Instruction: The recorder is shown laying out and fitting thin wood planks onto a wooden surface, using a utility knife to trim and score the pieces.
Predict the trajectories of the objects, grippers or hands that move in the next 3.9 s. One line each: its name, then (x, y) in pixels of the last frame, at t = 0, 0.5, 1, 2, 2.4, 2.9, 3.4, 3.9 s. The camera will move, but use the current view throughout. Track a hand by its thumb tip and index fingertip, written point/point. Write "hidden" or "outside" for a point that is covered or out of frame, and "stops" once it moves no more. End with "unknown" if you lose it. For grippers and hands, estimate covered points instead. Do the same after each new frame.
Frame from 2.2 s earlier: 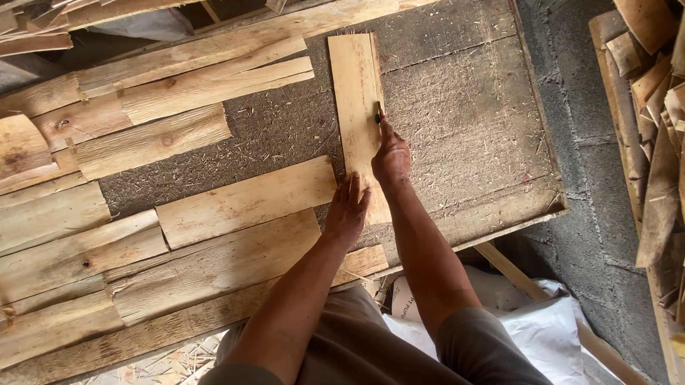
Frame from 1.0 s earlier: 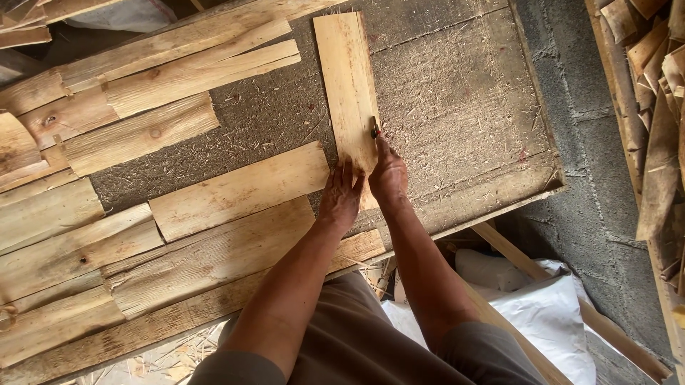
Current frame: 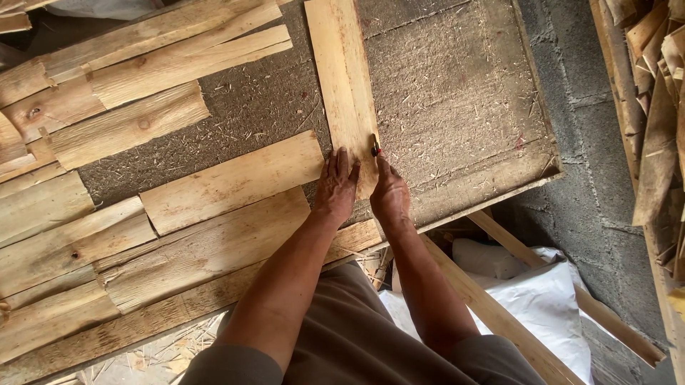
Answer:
red utility knife: (376, 148) (379, 165) (380, 182) (394, 212) (375, 140) (366, 127) (370, 140) (371, 159)
right hand: (389, 185)/(380, 153) (392, 195)/(382, 173) (388, 209)/(386, 189) (407, 233)/(401, 213) (385, 157)/(378, 139) (372, 156)/(371, 130) (391, 170)/(378, 144) (385, 193)/(375, 163)

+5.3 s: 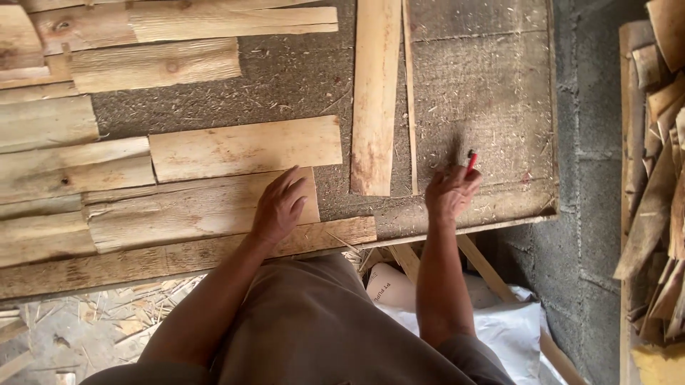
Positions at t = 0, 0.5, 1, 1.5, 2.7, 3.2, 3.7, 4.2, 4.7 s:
pale wood plank with a dark-stained end: (376, 91) (376, 91) (376, 91) (370, 102) (396, 100) (244, 159) (229, 146) (247, 120) (227, 124)
thin narrow wood strip: (410, 94) (411, 100) (238, 166) (79, 311) hidden hidden hidden hidden hidden
left hand: (305, 199)/(303, 178) (264, 216)/(260, 204) (262, 210)/(252, 194) (112, 299)/(119, 298) (98, 280)/(72, 297) (166, 177)/(158, 170) (140, 166)/(156, 164) (110, 174)/(106, 170) (124, 175)/(117, 165)
right hand: (442, 169)/(454, 171) (417, 171)/(424, 172) (333, 202)/(325, 207) (352, 172)/(380, 142) (401, 154)/(406, 155) (307, 178)/(310, 171) (296, 143)/(302, 135) (303, 117)/(303, 115) (298, 111)/(300, 111)

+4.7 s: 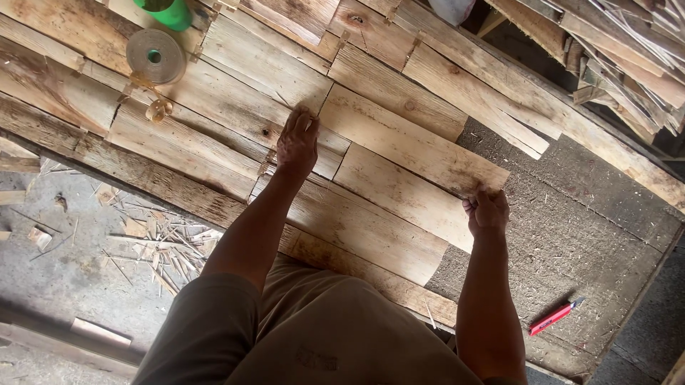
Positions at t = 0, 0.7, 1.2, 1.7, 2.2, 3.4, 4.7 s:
left hand: (317, 128)/(317, 116) (319, 129)/(320, 117) (320, 130)/(321, 115) (320, 130)/(320, 115) (313, 133)/(318, 120) (319, 135)/(324, 108) (340, 110)/(331, 73)
right hand: (482, 184)/(482, 185) (462, 184)/(485, 188) (461, 183)/(482, 182) (459, 190)/(484, 185) (458, 190)/(484, 185) (477, 183)/(491, 177) (449, 148)/(458, 139)

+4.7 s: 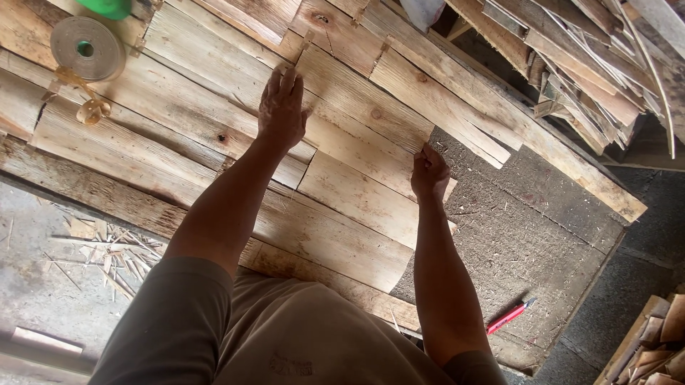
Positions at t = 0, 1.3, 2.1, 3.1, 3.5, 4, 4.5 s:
left hand: (308, 113)/(297, 73) (363, 181)/(360, 143) (394, 124)/(393, 75) (408, 100)/(413, 64) (410, 99)/(417, 67) (413, 95)/(416, 65) (419, 97)/(421, 59)
right hand: (418, 153)/(426, 144) (426, 238)/(457, 233) (420, 237)/(453, 234) (418, 233)/(454, 232) (419, 233)/(455, 233) (425, 234)/(456, 231) (493, 144)/(515, 132)

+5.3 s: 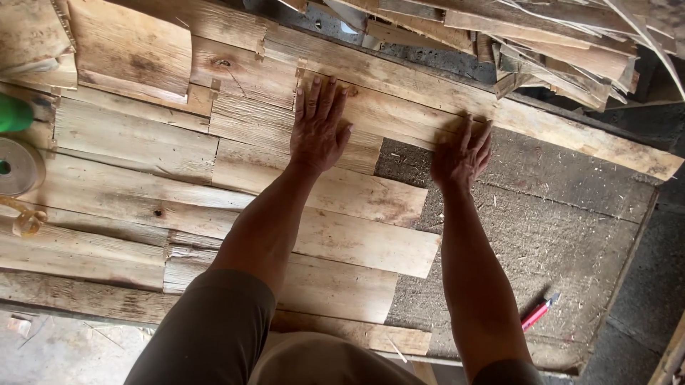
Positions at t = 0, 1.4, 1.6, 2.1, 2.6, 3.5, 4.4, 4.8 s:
red utility knife: (538, 311) (538, 311) (548, 328) (538, 312) (463, 254) (403, 126) (401, 133) (398, 141)
left hand: (352, 128)/(343, 88) (413, 163)/(425, 129) (414, 162)/(424, 129) (397, 142)/(408, 125) (377, 134)/(400, 121) (384, 133)/(395, 112) (386, 129)/(395, 107) (390, 131)/(394, 111)
right hand: (441, 142)/(470, 118) (531, 307)/(565, 326) (529, 324)/(553, 332) (525, 318)/(527, 321) (450, 255)/(460, 244) (400, 139)/(407, 121) (401, 142)/(403, 126) (399, 150)/(399, 137)

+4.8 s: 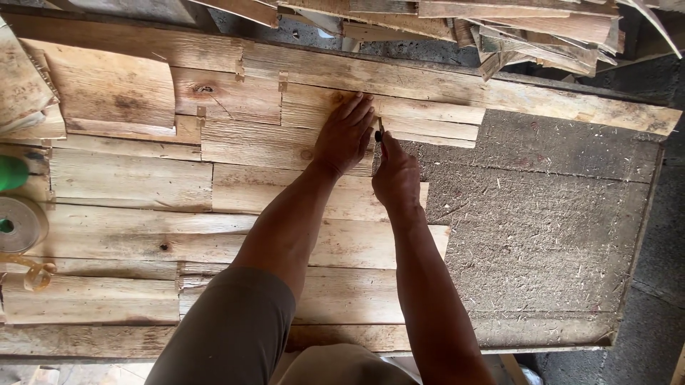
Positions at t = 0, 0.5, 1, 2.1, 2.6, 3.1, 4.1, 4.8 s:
red utility knife: (381, 138) (375, 146) (379, 158) (379, 112) (381, 130) (378, 152) (375, 113) (377, 140)
right hand: (383, 147)/(382, 134) (380, 159)/(375, 142) (385, 175)/(380, 157) (381, 128)/(384, 104) (386, 140)/(381, 125) (384, 164)/(377, 148) (378, 126)/(379, 110) (380, 148)/(375, 142)

